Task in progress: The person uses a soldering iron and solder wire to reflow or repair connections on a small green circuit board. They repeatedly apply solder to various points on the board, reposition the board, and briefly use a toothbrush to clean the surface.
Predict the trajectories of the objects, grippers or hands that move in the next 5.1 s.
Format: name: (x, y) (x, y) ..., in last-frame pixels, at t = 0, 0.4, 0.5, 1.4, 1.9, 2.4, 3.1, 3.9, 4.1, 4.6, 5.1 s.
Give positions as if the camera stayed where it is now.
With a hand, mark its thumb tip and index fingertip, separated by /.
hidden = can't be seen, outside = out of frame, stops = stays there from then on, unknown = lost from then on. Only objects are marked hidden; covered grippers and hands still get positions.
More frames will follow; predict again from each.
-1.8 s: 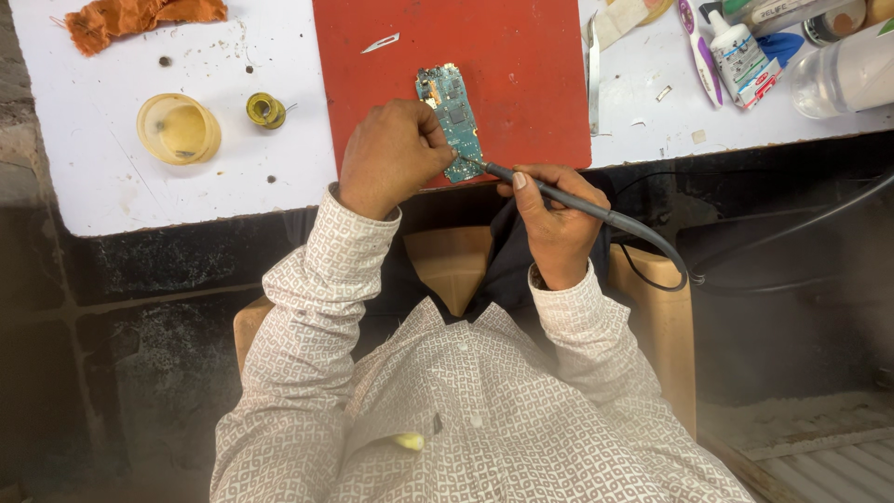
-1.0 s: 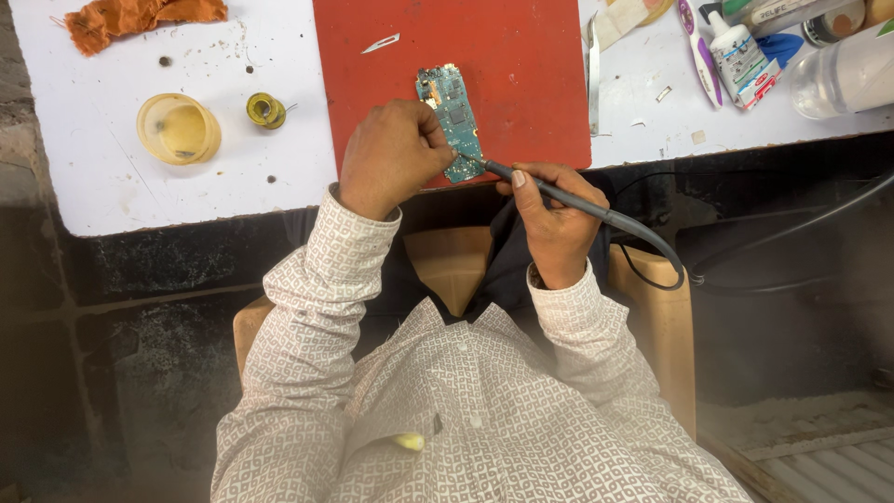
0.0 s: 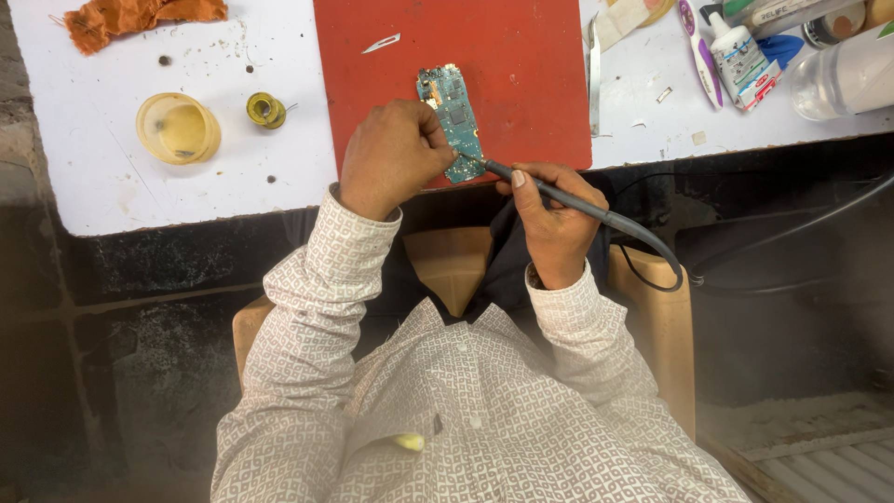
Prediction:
grey corded soldering iron: (555, 193) (555, 193) (555, 193) (554, 194) (555, 194) (555, 195) (557, 198) (594, 223) (613, 236) (557, 216) (506, 180)
left hand: (441, 154)/(432, 155) (441, 154)/(432, 155) (440, 154)/(432, 155) (441, 154)/(433, 156) (440, 153)/(433, 155) (443, 153)/(434, 155) (442, 153)/(433, 155) (442, 149)/(432, 150) (448, 146)/(430, 145) (449, 89)/(417, 35) (447, 89)/(426, 62)
right hand: (518, 172)/(516, 168) (517, 172)/(516, 168) (517, 172)/(516, 168) (516, 172)/(516, 170) (517, 173)/(516, 168) (517, 173)/(517, 170) (519, 176)/(519, 173) (562, 193)/(560, 187) (587, 210)/(587, 201) (524, 199)/(533, 176) (457, 180)/(488, 152)

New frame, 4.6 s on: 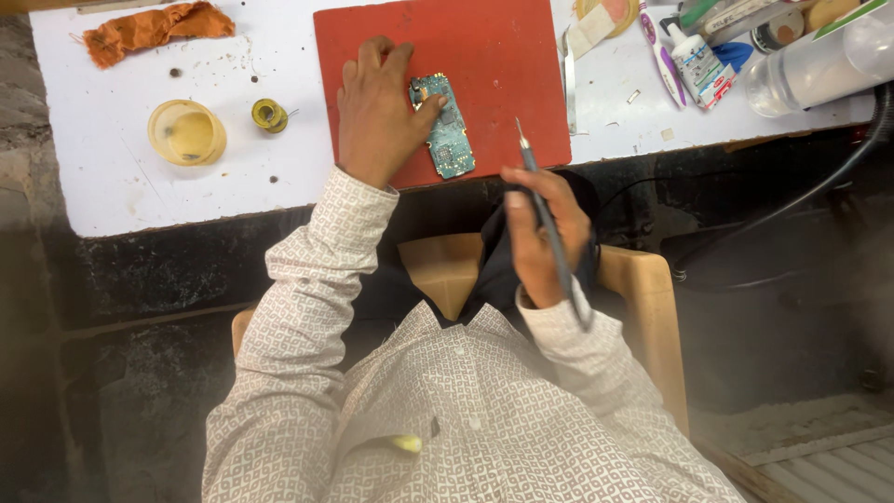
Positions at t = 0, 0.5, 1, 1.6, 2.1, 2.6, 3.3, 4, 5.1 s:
small green circuit board: (444, 126) (444, 126) (432, 119) (436, 99) (440, 100) (446, 99) (449, 100) (448, 98) (448, 111)
grey corded soldering iron: (542, 210) (493, 180) (499, 178) (543, 115) (540, 119) (540, 125) stops
left hand: (438, 100)/(408, 52) (436, 99)/(417, 75) (420, 98)/(405, 49) (409, 97)/(407, 65) (420, 104)/(415, 76) (424, 108)/(417, 82) (427, 109)/(421, 80) (422, 97)/(425, 74) (417, 95)/(424, 79)
right hand: (511, 195)/(519, 173) (447, 182)/(476, 153) (457, 174)/(482, 148) (493, 103)/(519, 79) (483, 111)/(518, 83) (487, 109)/(520, 88) (489, 107)/(518, 82) (491, 106)/(520, 79) (490, 124)/(516, 96)

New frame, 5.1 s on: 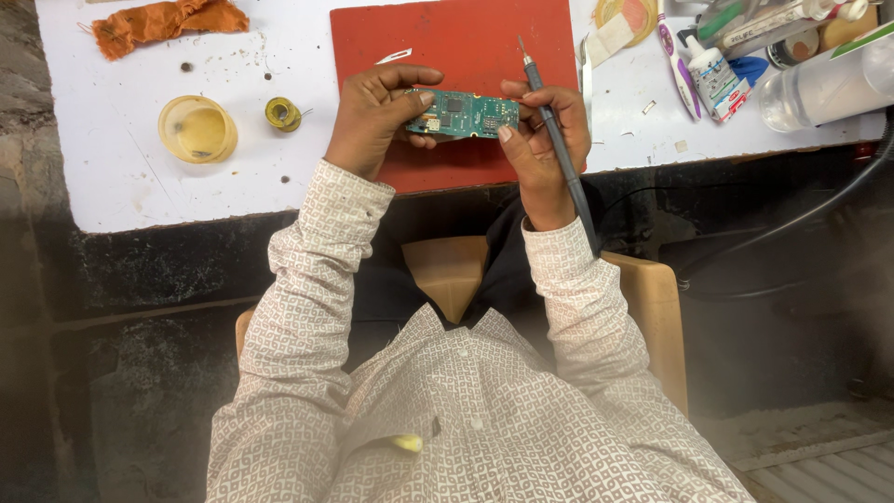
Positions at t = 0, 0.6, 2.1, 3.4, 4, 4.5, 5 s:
small green circuit board: (461, 115) (480, 109) (449, 119) stops
grey corded soldering iron: (556, 136) (566, 133) (548, 175) (542, 179) (534, 182) stops
left hand: (429, 97)/(437, 81) (487, 126)/(483, 95) (455, 92)/(459, 90) (463, 99)/(463, 96) stops
right hand: (503, 129)/(530, 102) (513, 121)/(544, 96) (529, 159)/(531, 127) (519, 154)/(519, 136) (511, 158)/(515, 137) stops

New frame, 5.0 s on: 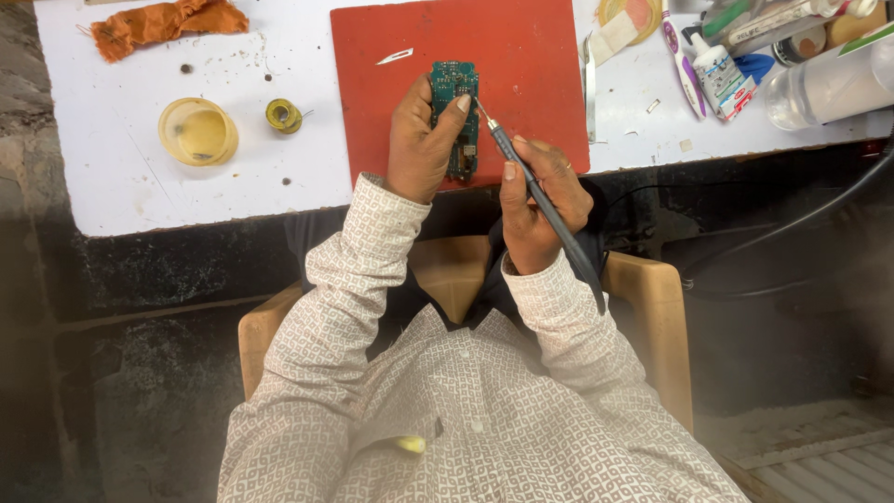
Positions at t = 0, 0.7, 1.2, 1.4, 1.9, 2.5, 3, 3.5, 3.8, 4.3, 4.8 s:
small green circuit board: (455, 120) (456, 120) (455, 119) (453, 118) (315, 209) (293, 224) stops
grey corded soldering iron: (536, 189) (537, 188) (535, 194) (548, 192) (451, 144) (424, 98) (413, 102) (410, 103) (411, 103) (410, 103) (417, 98)
left hand: (464, 97)/(465, 98) (465, 97)/(465, 96) (464, 98)/(465, 97) (464, 95)/(464, 93) (310, 188)/(309, 181) (287, 204)/(286, 196) stops
right hand: (511, 161)/(517, 141) (510, 159)/(517, 138) (508, 161)/(517, 142) (529, 163)/(535, 143) (418, 134)/(411, 122) (381, 93)/(380, 95) (365, 97)/(360, 95) (363, 98)/(358, 96) (362, 98)/(357, 96) (364, 98)/(359, 98) (382, 93)/(377, 103)

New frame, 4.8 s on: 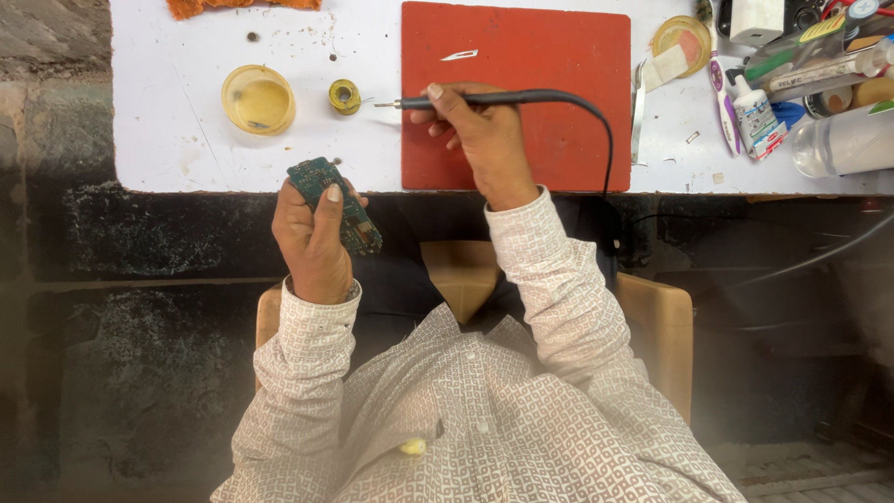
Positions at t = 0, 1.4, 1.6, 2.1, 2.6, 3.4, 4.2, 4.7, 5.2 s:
small green circuit board: (335, 205) (342, 198) (343, 198) (342, 198) (352, 186) (452, 162) stops
grey corded soldering iron: (468, 99) (465, 98) (463, 98) (464, 98) (498, 115) (546, 225) (534, 221) (531, 224) (547, 219)
left hand: (332, 184)/(333, 178) (339, 175)/(340, 168) (340, 176)/(341, 169) (340, 175)/(342, 170) (353, 163)/(353, 160) (458, 136)/(460, 135) stops
right hand: (436, 90)/(427, 99) (421, 87)/(416, 91) (420, 87)/(414, 91) (420, 85)/(414, 91) (491, 100)/(471, 114) (517, 204)/(528, 185) (505, 198)/(513, 182) (504, 199)/(511, 183) (519, 195)/(530, 176)

